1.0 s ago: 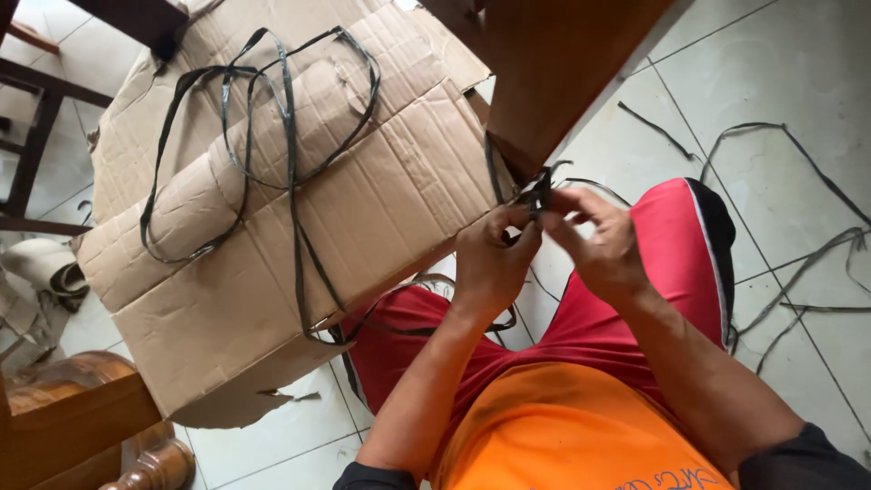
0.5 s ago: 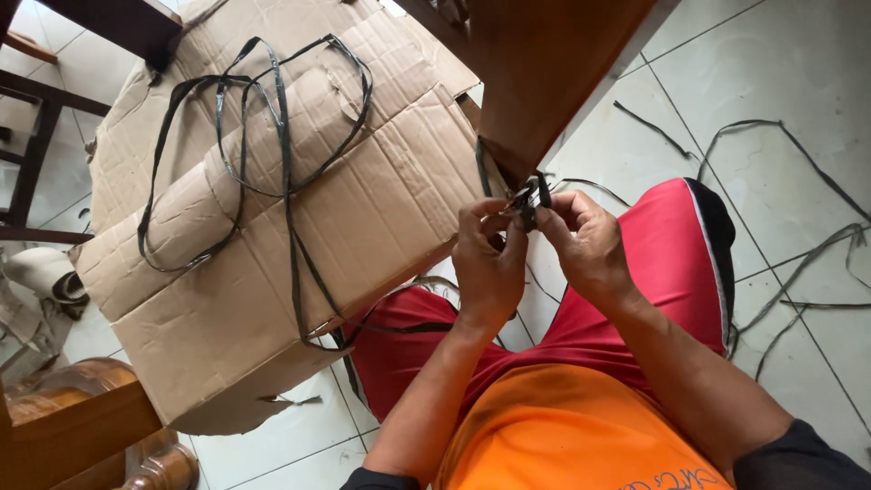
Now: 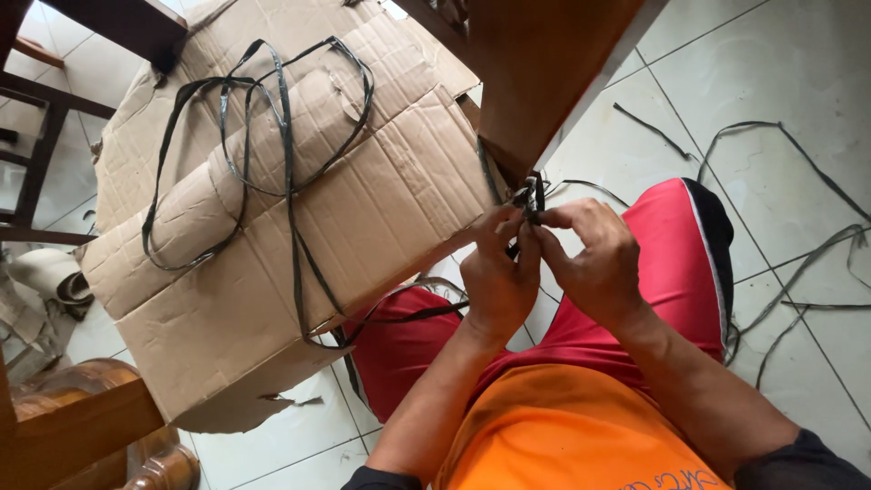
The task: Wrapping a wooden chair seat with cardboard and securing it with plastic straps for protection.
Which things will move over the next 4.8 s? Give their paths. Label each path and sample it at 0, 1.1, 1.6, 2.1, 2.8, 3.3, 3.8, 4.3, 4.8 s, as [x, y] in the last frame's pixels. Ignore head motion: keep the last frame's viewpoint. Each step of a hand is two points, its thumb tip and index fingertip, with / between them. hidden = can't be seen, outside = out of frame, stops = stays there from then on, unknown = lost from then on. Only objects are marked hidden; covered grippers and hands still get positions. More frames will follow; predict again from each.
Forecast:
long black plastic strap: [531, 207] [533, 214] [538, 209] [534, 214] [538, 209] [566, 211] [560, 225] [566, 250] [543, 235]
left hand: [520, 221]/[511, 216] [521, 225]/[510, 216] [536, 228]/[517, 214] [522, 233]/[511, 219] [536, 243]/[534, 235] [550, 261]/[547, 245] [541, 258]/[536, 270] [544, 284]/[542, 291] [482, 273]/[472, 274]
right hand: [536, 226]/[541, 220] [537, 226]/[537, 215] [553, 201]/[545, 215] [562, 184]/[557, 195] [538, 220]/[530, 218] [585, 188]/[566, 208] [589, 157]/[583, 168] [597, 161]/[590, 173] [642, 187]/[642, 154]

